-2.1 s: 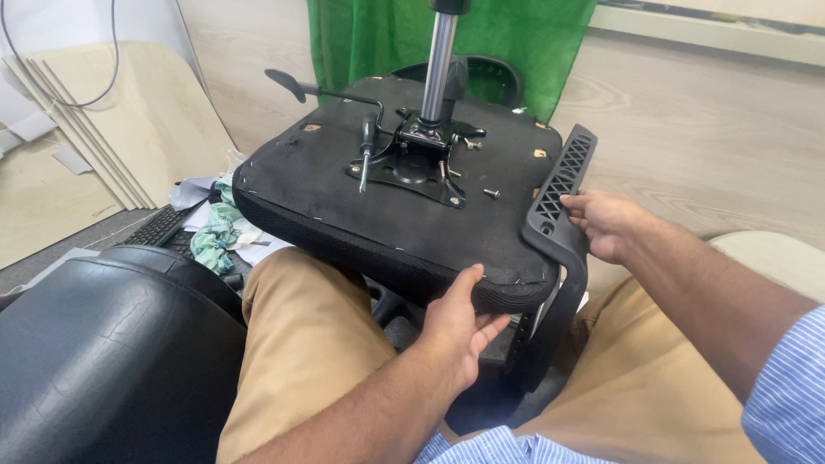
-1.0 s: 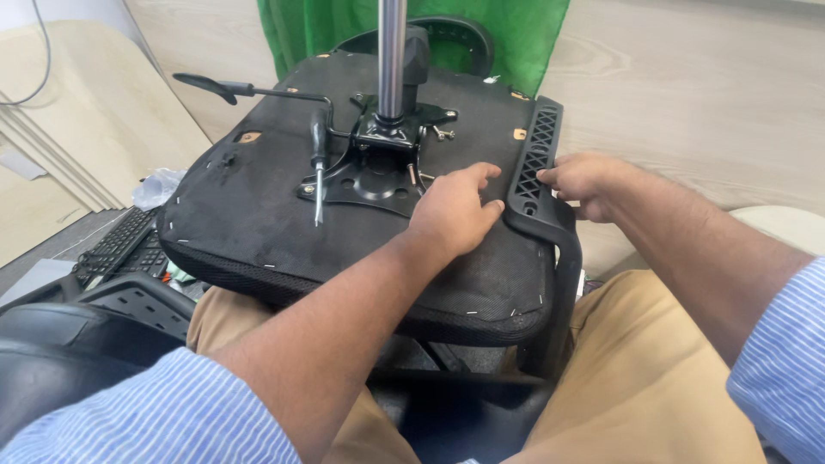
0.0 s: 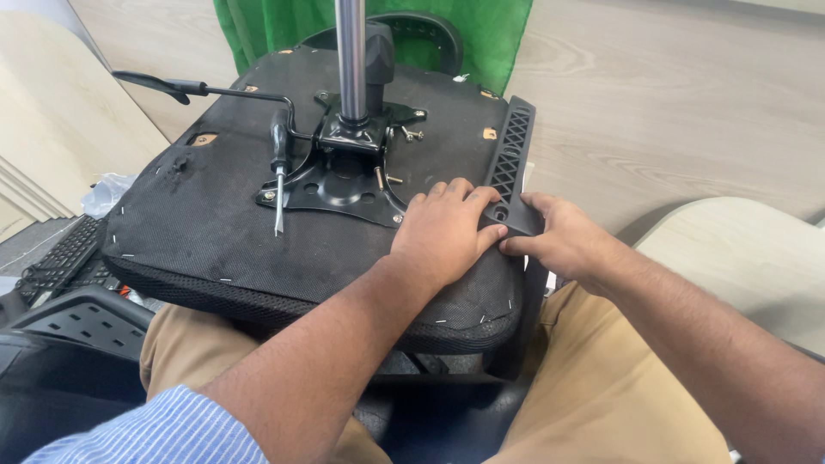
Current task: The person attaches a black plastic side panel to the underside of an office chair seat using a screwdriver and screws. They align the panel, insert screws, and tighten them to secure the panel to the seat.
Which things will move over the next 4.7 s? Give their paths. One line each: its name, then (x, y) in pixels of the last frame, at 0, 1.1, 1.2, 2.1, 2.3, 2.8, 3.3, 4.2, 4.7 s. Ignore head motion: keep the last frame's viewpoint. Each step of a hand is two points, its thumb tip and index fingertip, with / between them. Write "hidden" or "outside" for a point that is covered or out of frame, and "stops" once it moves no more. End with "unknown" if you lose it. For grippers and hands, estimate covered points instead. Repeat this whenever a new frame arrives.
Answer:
black plastic lattice side panel: (508, 184) (507, 164) (508, 162) (497, 161) stops
left hand: (501, 233)/(493, 198) (495, 230)/(484, 187) (491, 224)/(480, 183) (505, 152)/(466, 130) (511, 162)/(469, 131) (513, 160)/(473, 115) (514, 159)/(471, 111) (516, 159)/(476, 111) (518, 165)/(470, 125)
right hand: (502, 246)/(511, 201) (527, 213)/(521, 174) (529, 212)/(521, 174) (513, 208)/(511, 163) (511, 217)/(509, 165) (513, 226)/(506, 168) (508, 225)/(509, 174) (501, 218)/(508, 166) (509, 224)/(507, 177)

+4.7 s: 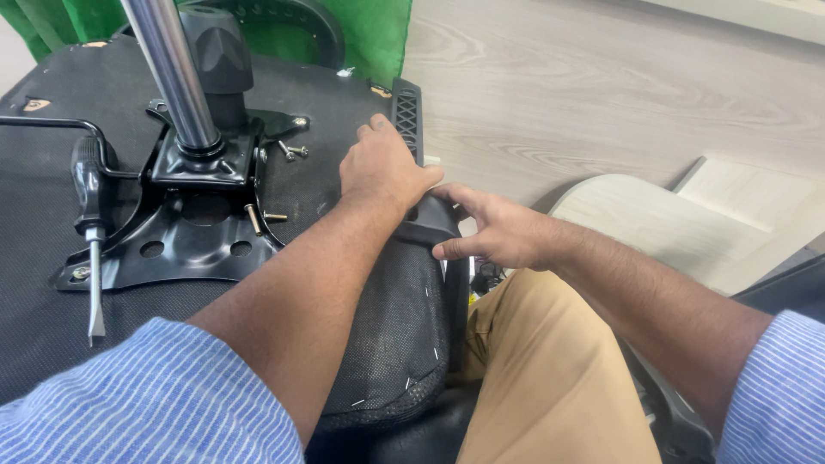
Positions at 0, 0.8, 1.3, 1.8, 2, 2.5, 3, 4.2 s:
black plastic lattice side panel: (414, 170) (418, 161) (426, 162) (430, 165) (431, 166) (430, 167) (430, 166) (421, 173)
left hand: (438, 176)/(378, 129) (441, 167)/(391, 135) (451, 174)/(400, 142) (450, 176)/(403, 148) (452, 180)/(407, 150) (454, 181)/(406, 148) (450, 175)/(399, 140) (402, 169)/(394, 174)
right hand: (436, 256)/(429, 192) (465, 205)/(462, 178) (440, 176)/(407, 202) (442, 179)/(414, 202) (446, 180)/(415, 201) (448, 185)/(413, 205) (451, 177)/(417, 196) (427, 212)/(441, 190)

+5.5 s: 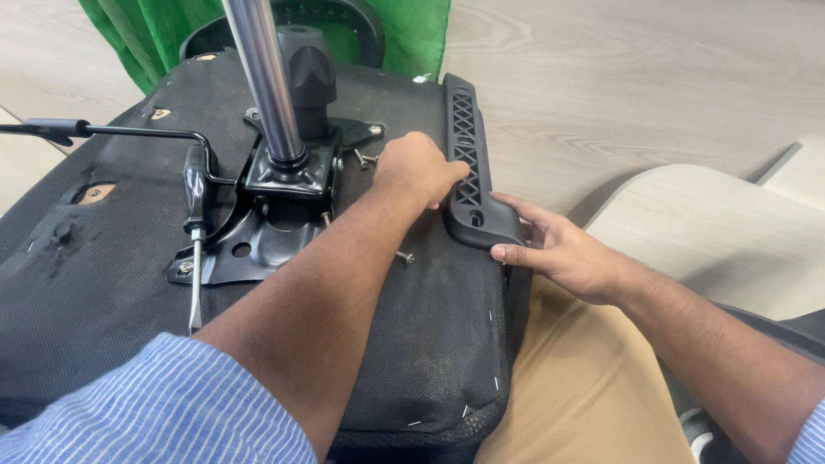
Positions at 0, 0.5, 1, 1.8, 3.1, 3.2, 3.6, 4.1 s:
metal screw: (405, 256) (405, 256) (405, 256) (405, 256) (405, 256) (405, 256) (407, 262) (455, 219)
left hand: (462, 168)/(444, 184) (461, 168)/(447, 183) (465, 171)/(445, 187) (467, 174)/(444, 190) (330, 240)/(311, 213) (333, 239)/(314, 216) (390, 272)/(397, 247) (448, 225)/(453, 205)
right hand: (495, 250)/(489, 198) (499, 252)/(490, 202) (499, 252)/(491, 202) (483, 253)/(491, 187) (460, 257)/(489, 180) (464, 259)/(490, 179) (465, 258)/(496, 181) (470, 259)/(497, 178)

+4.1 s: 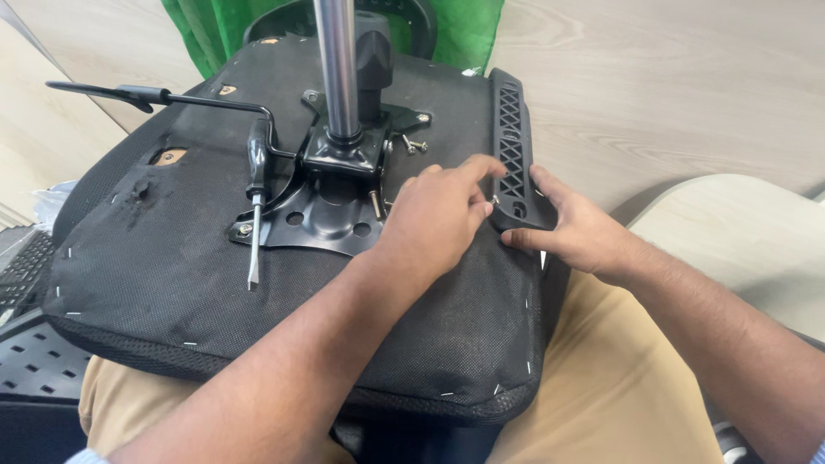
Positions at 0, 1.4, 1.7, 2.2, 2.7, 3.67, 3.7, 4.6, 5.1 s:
black-handled screwdriver: (256, 198) (256, 198) (256, 198) (256, 198) (256, 198) (256, 198) (256, 198) (257, 193) (262, 222)
metal screw: (494, 202) (512, 211) stops
left hand: (489, 204)/(495, 186) (509, 224)/(513, 205) (511, 225)/(510, 204) (509, 227)/(513, 196) (509, 227)/(508, 191) (492, 238)/(487, 195) (486, 236)/(482, 195) (260, 195)/(214, 168) (263, 196)/(269, 211)
right hand: (506, 241)/(536, 167) (513, 234)/(531, 165) (512, 235)/(531, 169) (509, 236)/(529, 170) (512, 237)/(531, 177) (503, 218)/(530, 164) (501, 216)/(529, 163) (417, 236)/(425, 173) (424, 207)/(422, 182)

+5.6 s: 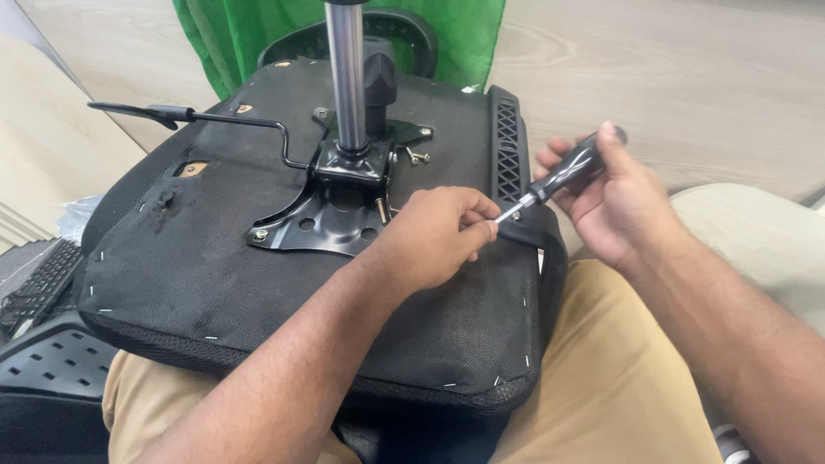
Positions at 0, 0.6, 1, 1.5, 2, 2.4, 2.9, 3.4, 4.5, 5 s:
black-handled screwdriver: (539, 193) (617, 170) (617, 149) (589, 147) (575, 146) (566, 150) (568, 140) (568, 138) (593, 157) (599, 169)
metal screw: (517, 217) (517, 217) (510, 209) (512, 211) (518, 206) (514, 205) (516, 204) (515, 207) (553, 225) (545, 240)
left hand: (493, 233)/(496, 218) (506, 204)/(518, 194) (503, 202)/(514, 191) (501, 203)/(516, 189) (512, 213)/(520, 197) (513, 212)/(515, 201) (511, 207)/(517, 191) (503, 204)/(519, 188) (443, 407)/(492, 316) (411, 390)/(459, 304)
right hand: (613, 125)/(584, 142) (699, 120)/(704, 122) (673, 101)/(697, 75) (641, 80)/(638, 87) (613, 98)/(605, 93) (592, 100)/(592, 100) (618, 42)/(598, 75) (634, 18)/(590, 74) (611, 42)/(584, 92) (645, 43)/(616, 94)

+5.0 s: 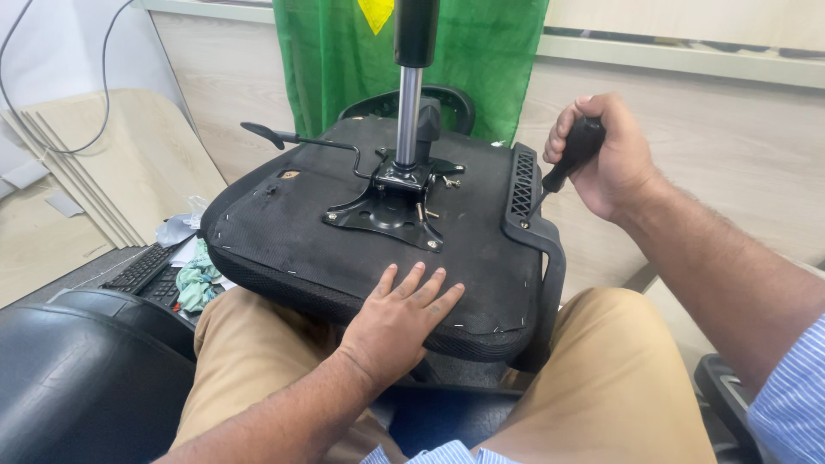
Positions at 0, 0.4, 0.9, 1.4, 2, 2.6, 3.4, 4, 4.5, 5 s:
black-handled screwdriver: (557, 174) (557, 174) (560, 173) (564, 169) (564, 170) (561, 167) (549, 163) (541, 159) stops
metal screw: (525, 226) (526, 226) (525, 222) (525, 229) (526, 220) (520, 212) (515, 212) stops
left hand: (421, 348)/(464, 281) (421, 350)/(459, 290) (418, 344)/(452, 283) (414, 346)/(441, 291) (482, 244)/(480, 239) (535, 218)/(533, 213) (532, 209)/(534, 211) stops
right hand: (585, 100)/(571, 131) (583, 100)/(567, 130) (586, 104)/(570, 133) (592, 91)/(582, 124) (602, 97)/(587, 136) (600, 99)/(585, 137) (579, 79)/(563, 129) (573, 87)/(545, 119) (586, 85)/(556, 106) (573, 85)/(556, 98)

